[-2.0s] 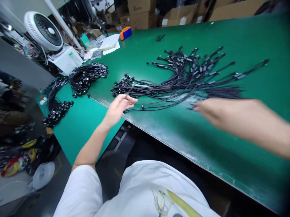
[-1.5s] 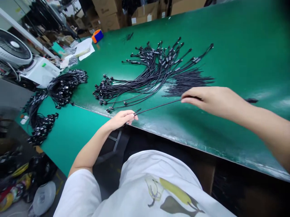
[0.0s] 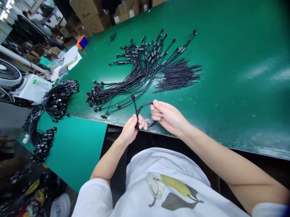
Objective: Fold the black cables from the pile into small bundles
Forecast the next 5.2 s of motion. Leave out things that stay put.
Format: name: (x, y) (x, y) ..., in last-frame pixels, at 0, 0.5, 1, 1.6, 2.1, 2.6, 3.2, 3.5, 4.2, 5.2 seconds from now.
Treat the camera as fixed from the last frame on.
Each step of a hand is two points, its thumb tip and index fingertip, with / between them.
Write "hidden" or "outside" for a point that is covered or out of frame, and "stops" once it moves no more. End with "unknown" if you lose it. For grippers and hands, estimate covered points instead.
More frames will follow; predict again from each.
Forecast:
black cable: (138, 113) (146, 114) (156, 117) (162, 111) (161, 113) (168, 114) (152, 112) (159, 111) (153, 118) (162, 113)
black twist tie: hidden hidden hidden hidden hidden hidden (196, 65) (185, 79) hidden hidden
left hand: (137, 113)/(141, 124) (153, 121)/(149, 119) (160, 123)/(157, 119) (167, 120)/(165, 121) (163, 116)/(166, 122) (164, 119)/(167, 126) (153, 114)/(155, 120) (160, 111)/(161, 109) (156, 118)/(159, 118) (164, 119)/(164, 121)
right hand: (152, 100)/(153, 110) (145, 107)/(150, 109) (151, 98)/(151, 104) (156, 88)/(158, 99) (164, 84)/(157, 102) (163, 96)/(163, 103) (201, 63)/(199, 67) (190, 81)/(187, 83) (160, 124)/(152, 123) (162, 119)/(162, 124)

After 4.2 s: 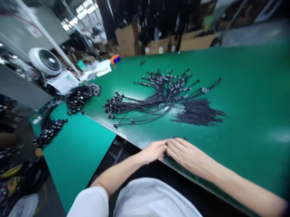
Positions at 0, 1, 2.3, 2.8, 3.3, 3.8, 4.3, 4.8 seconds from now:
black cable: (168, 145) (178, 143) (169, 135) (162, 139) (170, 145) (170, 139) (238, 151) hidden
black cable: hidden hidden hidden hidden hidden hidden (155, 118) (149, 119)
left hand: (171, 145)/(172, 147) (180, 149)/(179, 152) (174, 143)/(167, 145) (166, 138)/(163, 131) (166, 146)/(168, 148) (171, 147)/(176, 139) (136, 125)/(134, 117) (124, 119)/(123, 120)
right hand: (175, 153)/(165, 149) (176, 149)/(175, 154) (176, 142)/(173, 145) (166, 140)/(166, 147) (172, 141)/(176, 150) (168, 145)/(170, 134) (239, 158)/(245, 164) unknown

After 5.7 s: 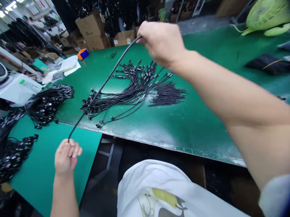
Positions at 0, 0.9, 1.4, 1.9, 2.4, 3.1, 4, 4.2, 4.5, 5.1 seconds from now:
black cable: (116, 68) (125, 119) (125, 114) (137, 126) (143, 128) (152, 140) (147, 129) (149, 130) (155, 129) (155, 135)
black twist tie: hidden hidden hidden hidden hidden hidden (178, 98) (179, 100) (152, 128) hidden
left hand: (71, 142)/(74, 146) (106, 126)/(111, 127) (118, 122)/(121, 124) (137, 126)/(141, 132) (153, 139)/(148, 132) (156, 136)/(158, 142) (153, 126)/(151, 135) (152, 125)/(151, 136) (159, 127)/(159, 123) (157, 138)/(158, 132)
right hand: (138, 44)/(140, 42) (166, 115)/(162, 112) (170, 133)/(160, 134) (149, 119)/(147, 125) (144, 129)/(141, 124) (151, 118)/(149, 119) (181, 100)/(180, 101) (185, 99)/(183, 100) (161, 128)/(160, 131) (156, 142)/(157, 141)

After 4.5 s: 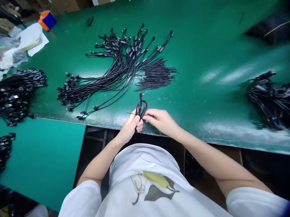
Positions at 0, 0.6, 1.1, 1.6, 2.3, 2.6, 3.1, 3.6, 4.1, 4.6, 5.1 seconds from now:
black cable: (140, 115) (138, 123) (136, 125) (136, 128) (130, 115) (128, 123) (132, 130) (134, 124) (141, 115) (138, 121) (145, 126)
left hand: (141, 115)/(143, 109) (139, 126)/(143, 118) (141, 127)/(140, 128) (138, 126)/(141, 127) (128, 112)/(133, 117) (130, 123)/(133, 122) (131, 125)/(137, 127) (125, 113)/(139, 130) (142, 124)/(140, 123) (130, 110)/(141, 121) (145, 134)/(143, 134)
right hand: (145, 114)/(144, 117) (138, 130)/(140, 128) (140, 131)/(140, 128) (138, 132)/(141, 130) (132, 117)/(137, 120) (133, 116)/(137, 122) (132, 126)/(139, 131) (139, 126)/(142, 130) (141, 118)/(145, 127) (144, 119)/(139, 114) (146, 127)/(141, 121)

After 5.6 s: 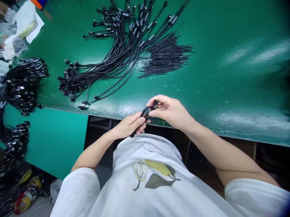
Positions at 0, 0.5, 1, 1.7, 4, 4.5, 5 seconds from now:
black cable: hidden hidden hidden hidden (97, 75) (82, 61) (123, 106)
left hand: (145, 118)/(149, 122) (143, 115)/(150, 120) (144, 115)/(151, 118) (149, 116)/(156, 112) (70, 117)/(73, 124) (61, 117)/(70, 119) (118, 120)/(124, 115)
right hand: (146, 114)/(147, 107) (144, 106)/(145, 109) (145, 109)/(145, 112) (155, 98)/(150, 103) (115, 50)/(114, 56) unknown

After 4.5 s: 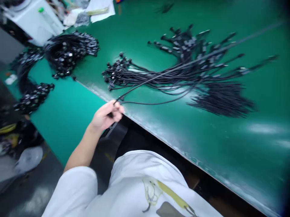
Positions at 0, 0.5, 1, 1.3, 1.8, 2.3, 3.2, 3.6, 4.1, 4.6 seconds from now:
black cable: (181, 68) (188, 129) (167, 108) (170, 106) (171, 107) (172, 115) (179, 131) (185, 138) (202, 148) (203, 141)
left hand: (114, 105)/(115, 109) (169, 137)/(175, 136) (140, 104)/(148, 110) (146, 104)/(155, 110) (149, 112)/(155, 109) (165, 115)/(167, 113) (175, 145)/(170, 134) (181, 149)/(177, 146) (203, 153)/(192, 156) (204, 147)/(194, 155)

